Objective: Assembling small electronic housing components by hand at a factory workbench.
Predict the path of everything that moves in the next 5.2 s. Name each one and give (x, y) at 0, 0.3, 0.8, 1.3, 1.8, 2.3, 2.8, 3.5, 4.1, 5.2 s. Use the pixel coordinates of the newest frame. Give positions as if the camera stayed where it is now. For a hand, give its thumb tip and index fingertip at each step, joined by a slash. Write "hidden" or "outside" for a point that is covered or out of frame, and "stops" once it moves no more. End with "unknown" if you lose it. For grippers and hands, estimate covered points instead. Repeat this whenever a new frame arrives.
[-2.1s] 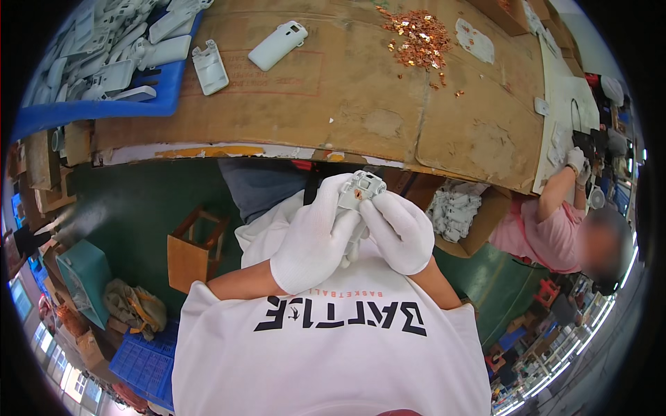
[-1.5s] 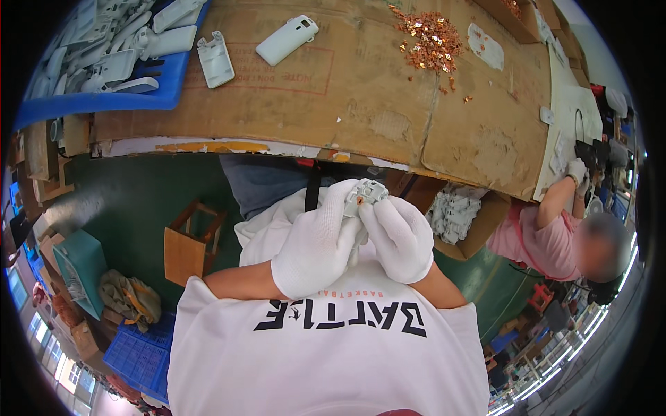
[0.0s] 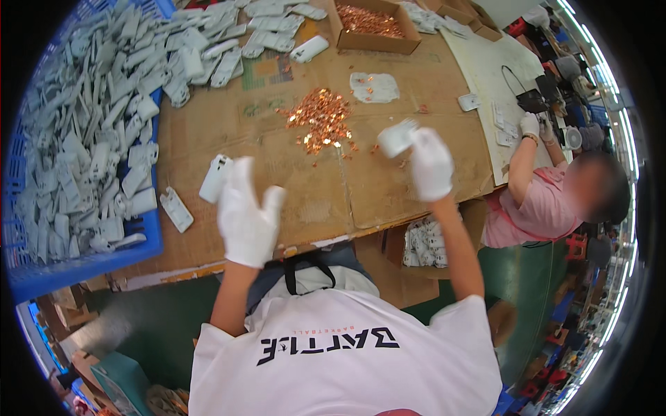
white plastic housing shell: (398, 137) (457, 79) (464, 71) stops
white plastic housing shell: (215, 178) (210, 173) (236, 199) (264, 221) (302, 243) (294, 204) (249, 136) (276, 124) (267, 112) (308, 109)
left hand: (274, 191)/(246, 161) (215, 188)/(199, 163) (231, 198)/(225, 169) (262, 219)/(254, 193) (301, 241)/(295, 222) (292, 200)/(292, 177) (254, 135)/(242, 110) (284, 122)/(280, 110) (274, 113)/(269, 101) (274, 124)/(272, 101)
right hand: (418, 147)/(414, 137) (428, 100)/(425, 90) (322, 146)/(322, 146) (322, 142)/(322, 139) (306, 239)/(307, 233) (295, 186)/(292, 173) (254, 121)/(256, 112) (289, 116)/(282, 103) (293, 112)/(290, 86) (331, 92)/(319, 78)

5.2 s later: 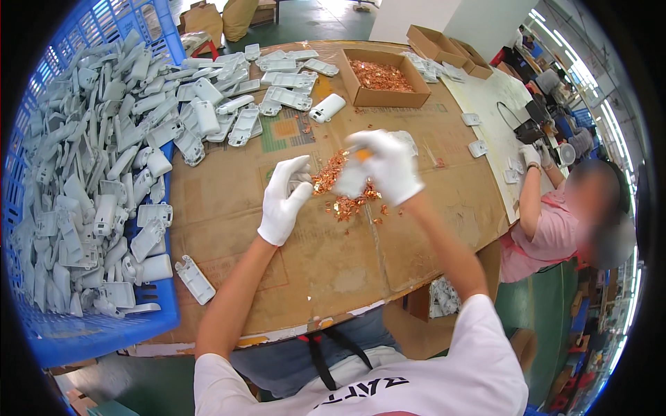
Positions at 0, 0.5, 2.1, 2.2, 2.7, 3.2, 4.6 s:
white plastic housing shell: (352, 175) (469, 151) stops
white plastic housing shell: (327, 108) (327, 108) (306, 162) (305, 162) (309, 174) (318, 173) (312, 169)
left hand: (312, 189)/(310, 163) (293, 171)/(305, 163) (300, 173)/(285, 140) (298, 172)/(285, 141) (305, 177)/(296, 152) (313, 177)/(304, 151) (304, 170)/(295, 150)
right hand: (366, 155)/(355, 141) (393, 118)/(374, 102) (335, 135)/(331, 129) (315, 146)/(311, 139) (304, 166)/(303, 151) (314, 166)/(316, 150) (316, 183)/(300, 163)

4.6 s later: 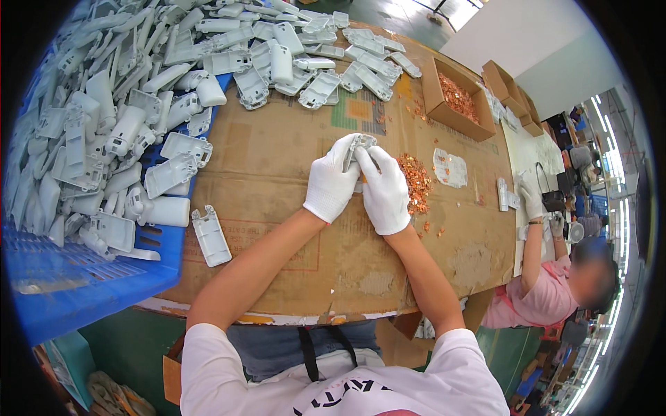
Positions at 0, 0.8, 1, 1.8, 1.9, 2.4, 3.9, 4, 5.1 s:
white plastic housing shell: (359, 158) (351, 151) (348, 145) (369, 153) (370, 152) (375, 151) hidden hidden hidden
white plastic housing shell: (371, 81) (371, 81) (371, 81) (371, 81) (371, 81) (371, 81) (371, 81) (371, 81) (355, 144)
left hand: (361, 159)/(359, 135) (351, 154)/(350, 131) (348, 155)/(350, 127) (335, 143)/(367, 131) (335, 143)/(366, 132) (335, 146)/(364, 130) (354, 155)/(378, 148) (352, 154)/(376, 147) (361, 151)/(353, 120)
right hand: (368, 175)/(362, 151) (361, 176)/(356, 145) (353, 179)/(352, 145) (354, 181)/(355, 149) (353, 181)/(355, 150) (356, 179)/(373, 142) (477, 165)/(476, 150) (463, 155)/(461, 140) (389, 131)/(384, 127)

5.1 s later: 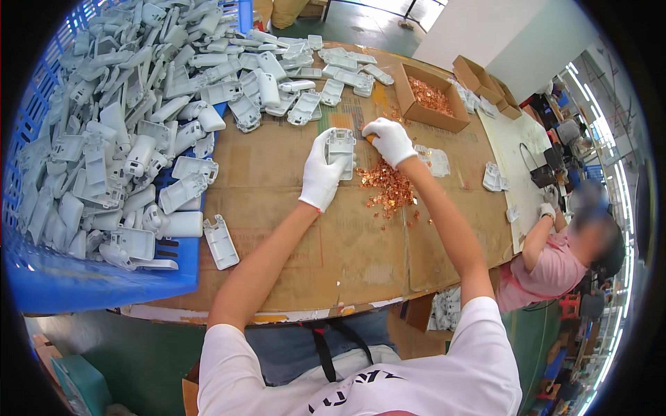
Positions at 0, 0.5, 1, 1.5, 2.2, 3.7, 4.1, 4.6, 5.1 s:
white plastic housing shell: (340, 153) (331, 150) (338, 157) (330, 155) (327, 150) (331, 145) (393, 154) (476, 148) (512, 184)
left hand: (345, 157)/(334, 131) (337, 155)/(329, 132) (341, 160)/(336, 140) (337, 155)/(329, 138) (334, 152)/(328, 137) (323, 154)/(322, 135) (342, 167)/(354, 147) (343, 174)/(351, 174) (338, 174)/(342, 173)
right hand: (369, 137)/(364, 134) (342, 142)/(341, 135) (343, 150)/(341, 140) (346, 151)/(339, 131) (344, 164)/(332, 144) (335, 169)/(327, 146) (353, 153)/(365, 140) (451, 150)/(459, 143) (368, 129)/(365, 119)

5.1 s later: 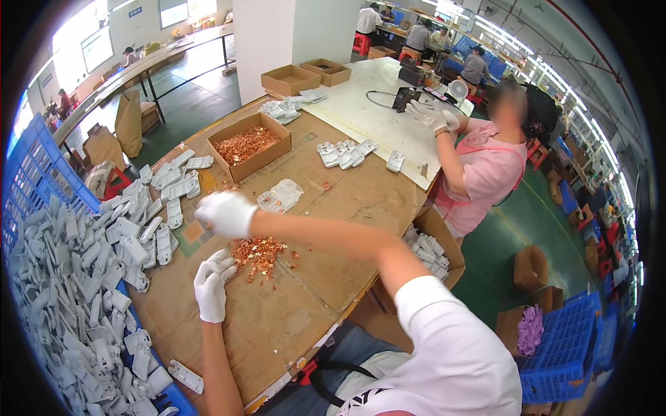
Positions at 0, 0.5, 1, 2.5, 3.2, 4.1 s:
white plastic housing shell: (163, 244) (173, 240) (185, 265) (218, 265) stops
left hand: (221, 270)/(223, 268) (207, 271)/(207, 267) (172, 269)/(182, 249) (221, 261)/(199, 242) (222, 267)/(208, 252) (219, 269)/(200, 247)
right hand: (220, 216)/(212, 211) (182, 239)/(179, 235) (201, 266)/(194, 260) (251, 231)/(243, 230) (227, 262)/(222, 256) (236, 255)/(222, 253)

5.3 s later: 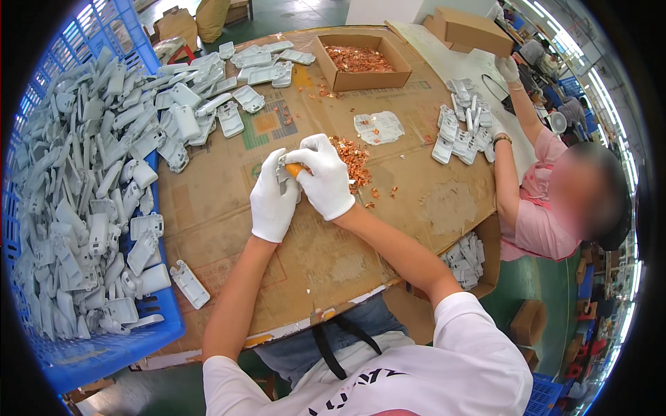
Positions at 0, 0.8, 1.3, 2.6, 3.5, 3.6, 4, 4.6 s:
white plastic housing shell: (287, 174) (302, 176) (322, 190) (277, 228) stops
left hand: (289, 176)/(279, 149) (300, 179)/(292, 152) (322, 192)/(311, 160) (275, 222)/(264, 204) (276, 224)/(266, 205) (276, 225)/(266, 206) (276, 226)/(265, 207) (281, 225)/(268, 206)
right hand: (294, 167)/(290, 157) (301, 171)/(297, 156) (322, 175)/(320, 164) (301, 225)/(285, 213) (299, 230)/(277, 220) stops

